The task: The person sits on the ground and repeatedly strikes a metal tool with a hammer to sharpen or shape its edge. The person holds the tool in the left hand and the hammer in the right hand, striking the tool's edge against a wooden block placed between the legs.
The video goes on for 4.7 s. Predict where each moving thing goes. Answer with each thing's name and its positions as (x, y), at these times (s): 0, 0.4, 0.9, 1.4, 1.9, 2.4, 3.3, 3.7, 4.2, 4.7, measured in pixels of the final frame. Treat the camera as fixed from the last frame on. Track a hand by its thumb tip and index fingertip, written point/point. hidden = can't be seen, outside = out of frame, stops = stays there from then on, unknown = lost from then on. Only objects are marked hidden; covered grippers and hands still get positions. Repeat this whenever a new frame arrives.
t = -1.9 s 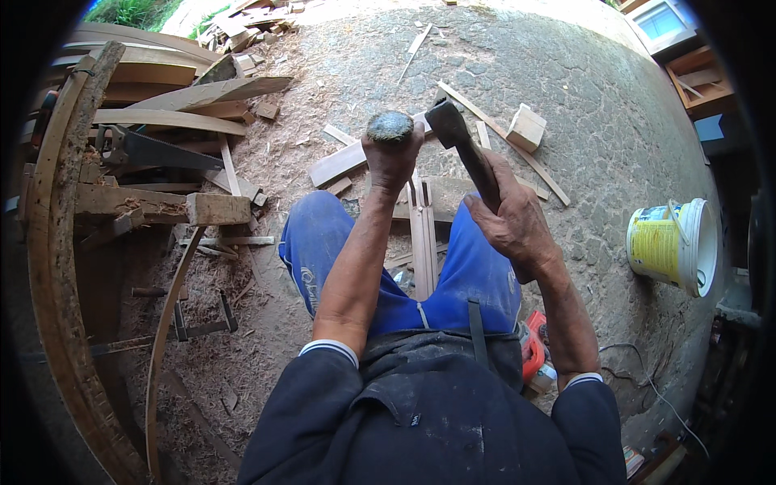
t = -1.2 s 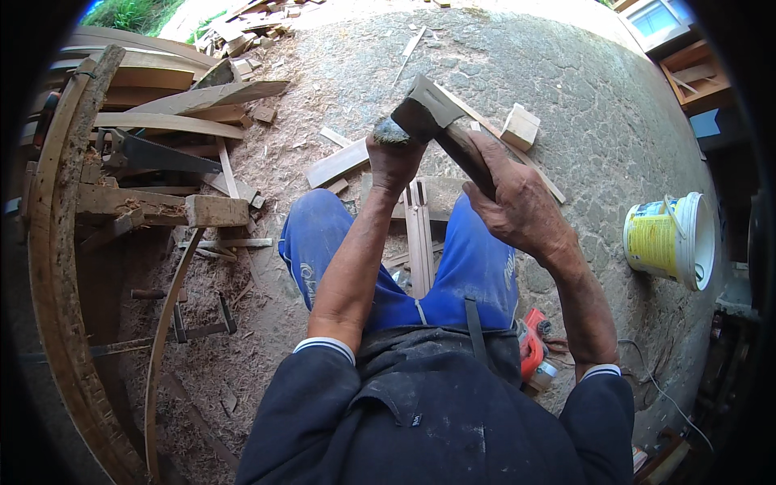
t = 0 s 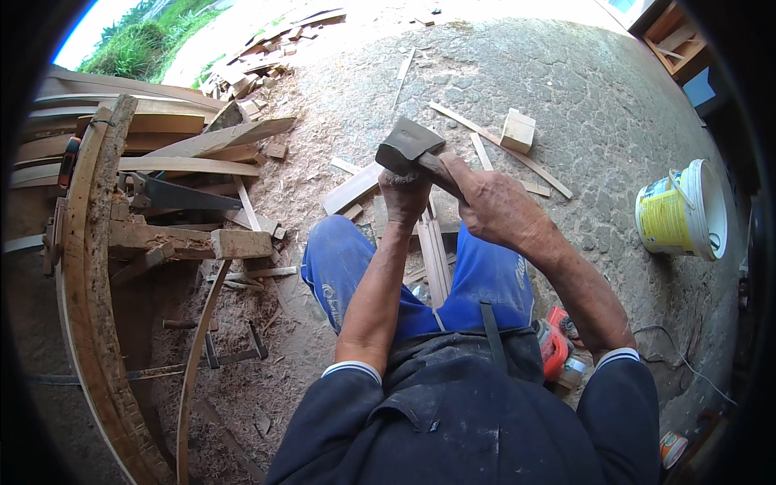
chisel with a battered round handle: (401, 178) (400, 152) (398, 149) (398, 146) (414, 201) (408, 176) (391, 126) (392, 119) (396, 143) (400, 151)
hatchet with a wooden handle: (435, 169) (508, 37) (546, 82) (440, 107) (437, 185) (430, 165) (488, 210) (481, 205) (484, 197) (485, 196)
left hand: (428, 150)/(417, 141) (423, 151)/(416, 154) (420, 144)/(415, 151) (425, 147)/(419, 147) (432, 163)/(420, 154) (430, 166)/(419, 158) (408, 130)/(409, 135) (415, 116)/(406, 125) (424, 132)/(415, 139) (423, 141)/(413, 149)
right hand: (467, 195)/(451, 156) (458, 89)/(456, 45) outside (470, 158)/(457, 91) (470, 208)/(450, 169) (468, 184)/(454, 149) (489, 233)/(493, 202) (486, 228)/(491, 202) (488, 222)/(493, 201) (489, 221)/(495, 201)

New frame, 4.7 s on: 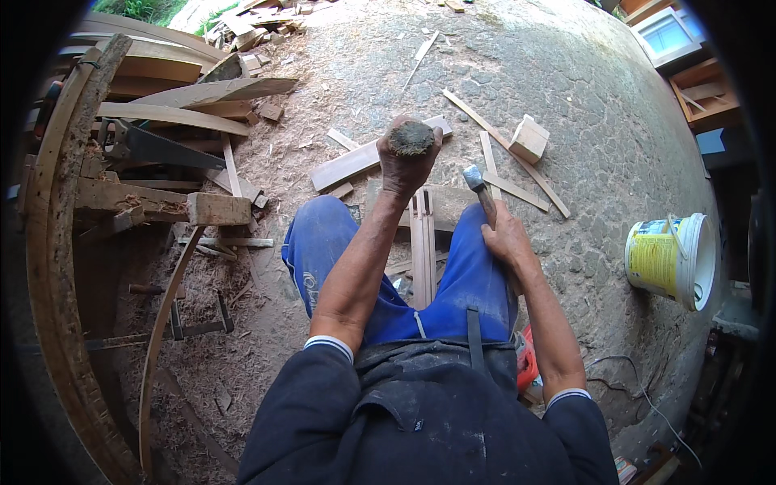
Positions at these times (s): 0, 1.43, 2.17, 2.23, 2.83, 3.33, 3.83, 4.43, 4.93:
chisel with a battered round handle: (411, 138) (413, 133) (413, 143) (411, 143) (405, 159) (406, 171) hidden hidden (412, 155)
hatchet with a wooden handle: (486, 200) (498, 207) (485, 174) (482, 170) (450, 164) (444, 168) (439, 173) (440, 161) (687, 81)
left hand: (438, 133)/(425, 138) (435, 132)/(425, 142) (437, 146)/(429, 148) (439, 149)/(431, 150) (439, 141)/(430, 125) (439, 147)/(433, 134) (442, 166)/(435, 162) (438, 165)/(431, 160) (435, 157)/(429, 159)
right hand: (486, 227)/(495, 207) (489, 227)/(499, 203) (488, 217)/(501, 164) (484, 212)/(496, 153) (472, 198)/(467, 147) (470, 202)/(459, 152) (481, 216)/(466, 166) (477, 203)/(466, 148) (574, 102)/(631, 59)

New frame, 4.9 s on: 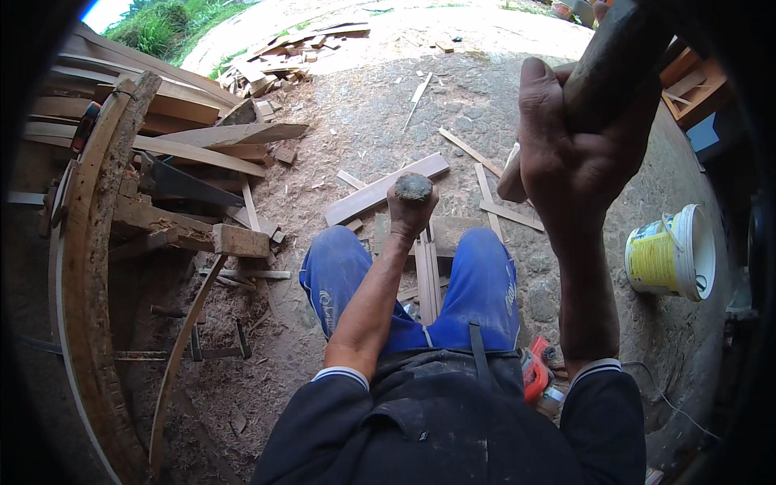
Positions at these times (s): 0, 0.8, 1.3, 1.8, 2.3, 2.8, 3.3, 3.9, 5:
chisel with a battered round handle: (412, 189) (413, 226) (409, 200) (400, 169) (407, 167) (415, 157) (412, 147) (397, 160) (405, 169)
hatchet with a wooden handle: (606, 73) (439, 222) (437, 193) (443, 179) (483, 238) (481, 233) (481, 229) (481, 229) (439, 168)
left hand: (432, 189)/(427, 191) (439, 209)/(433, 201) (428, 190)/(420, 182) (423, 159)/(415, 155) (423, 157)/(417, 163) (443, 152)/(431, 157) (438, 150)/(410, 142) (417, 153)/(414, 163) (429, 163)/(424, 159)
right hand: (518, 121)/(553, 74) (469, 251)/(458, 211) (469, 224)/(456, 187) (474, 207)/(464, 181) (486, 262)/(492, 236) (484, 255)/(491, 233) (484, 252)/(491, 234) (483, 252)/(491, 233) (455, 195)/(448, 152)

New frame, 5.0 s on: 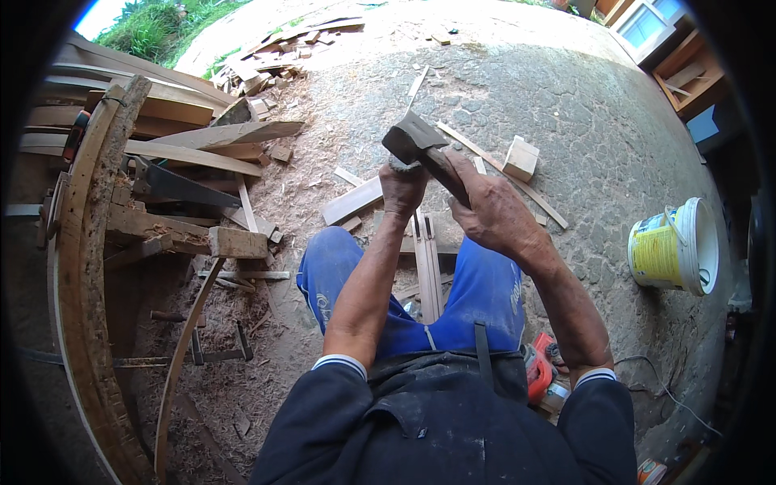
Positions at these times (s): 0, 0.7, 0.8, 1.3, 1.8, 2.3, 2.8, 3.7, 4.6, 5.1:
chisel with a battered round handle: (403, 165) (409, 168) (411, 169) (414, 173) (413, 170) (404, 139) (414, 156) (422, 130) (405, 160) (396, 157)
hatchet with a wooden handle: (438, 165) (497, 69) (613, 56) (595, 39) (447, 171) (445, 156) (457, 178) (488, 246) stops
left hand: (428, 159)/(422, 154) (430, 170)/(425, 171) (428, 169)/(424, 172) (431, 171)/(426, 173) (441, 177)/(431, 167) (432, 143)/(429, 141) (430, 153)/(423, 151) (439, 130)/(416, 120) (429, 155)/(421, 161) (417, 152)/(414, 161)
right hand: (455, 193)/(447, 147) (489, 136)/(496, 60) (543, 47)/(578, 5) (541, 102)/(560, 47) (469, 212)/(463, 163) (470, 194)/(462, 150) (478, 205)/(468, 170) (490, 269)/(497, 246) stops

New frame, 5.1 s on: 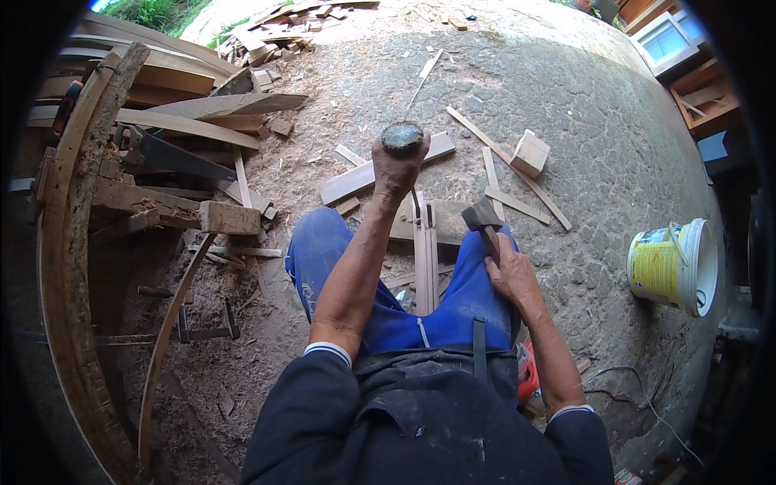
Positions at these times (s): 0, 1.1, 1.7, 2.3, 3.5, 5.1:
chisel with a battered round handle: (403, 139) (411, 135) (419, 154) (410, 163) (418, 147) (410, 126)
hatchet with a wooden handle: (490, 236) (488, 235) (501, 201) (469, 162) (577, 86) (444, 114)
left hand: (426, 136)/(421, 145) (435, 134)/(430, 138) (442, 157)/(436, 156) (438, 163)/(433, 151) (438, 152)/(433, 152) (435, 130)/(429, 130)
right hand: (490, 259)/(498, 239) (487, 259)/(498, 238) (489, 232)/(504, 191) (479, 205)/(484, 142) (523, 133)/(568, 73) (476, 170)/(466, 129)

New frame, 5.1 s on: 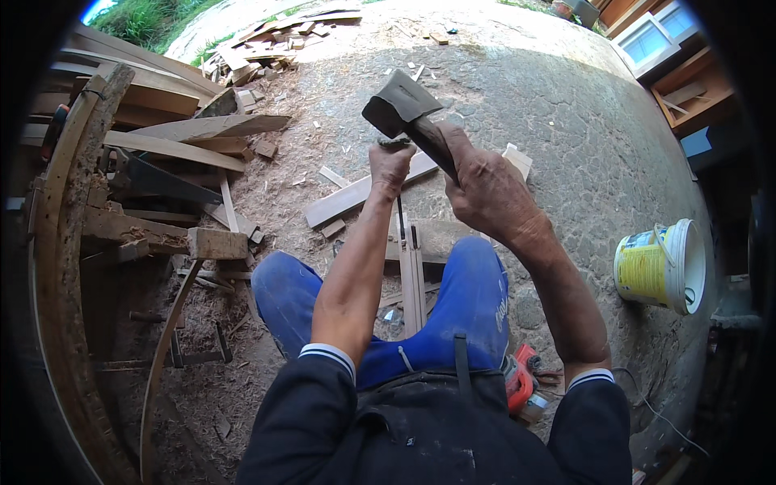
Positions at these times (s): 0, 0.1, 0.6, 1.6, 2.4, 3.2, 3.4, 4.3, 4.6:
chisel with a battered round handle: (393, 144) (393, 182) (396, 153) (395, 149) (385, 171) (379, 154) (395, 180) (420, 178) (370, 191)
hatchet with a wooden handle: (426, 135) (416, 170) (415, 134) (412, 124) (482, 247) (482, 236) (482, 234) (482, 233) (494, 236)
left hand: (417, 147)/(411, 148) (417, 157)/(411, 147) (409, 144)/(408, 145) (407, 146)/(402, 149) (404, 163)/(395, 164) (403, 172)/(384, 153) (424, 186)/(414, 185) (442, 187)/(433, 180) (403, 190)/(404, 198)
right hand: (459, 189)/(448, 149) (458, 191)/(439, 164) (453, 148)/(432, 135) (453, 148)/(434, 135) (479, 268)/(491, 241) (481, 260)/(490, 235) (480, 258)/(489, 235) (480, 255)/(489, 232) (485, 252)/(491, 241)

